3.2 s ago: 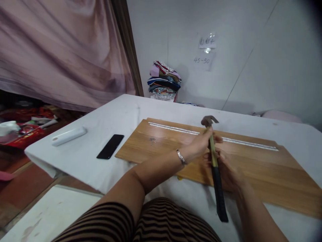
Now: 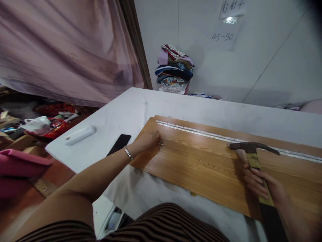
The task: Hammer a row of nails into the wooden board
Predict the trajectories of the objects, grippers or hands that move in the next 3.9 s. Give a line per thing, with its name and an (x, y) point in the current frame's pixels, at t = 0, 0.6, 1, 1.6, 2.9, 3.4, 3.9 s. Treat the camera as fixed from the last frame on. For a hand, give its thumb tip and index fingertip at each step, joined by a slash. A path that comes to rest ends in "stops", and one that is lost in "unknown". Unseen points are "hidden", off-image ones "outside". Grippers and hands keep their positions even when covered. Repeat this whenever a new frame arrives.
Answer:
claw hammer with yellow and black handle: (263, 193) (264, 196) (264, 196) (264, 196) (263, 196) (258, 205) (256, 227)
small metal nail: hidden hidden (203, 157) (206, 157) (208, 162) stops
left hand: (159, 139)/(158, 141) (169, 143)/(170, 143) (203, 160)/(200, 160) (205, 155)/(204, 161) (208, 161)/(207, 164) (206, 162)/(206, 165) (207, 162)/(208, 163)
right hand: (251, 169)/(247, 169) (252, 169)/(247, 168) (251, 168)/(248, 166) (250, 166)/(247, 166) (249, 166)/(246, 165) (241, 181)/(234, 174) (227, 190)/(225, 185)

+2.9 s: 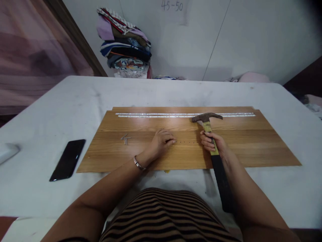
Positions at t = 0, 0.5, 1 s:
claw hammer with yellow and black handle: (214, 153) (210, 161) (209, 177)
right hand: (204, 134)/(203, 134) (198, 148)/(194, 144) (187, 160)/(188, 156)

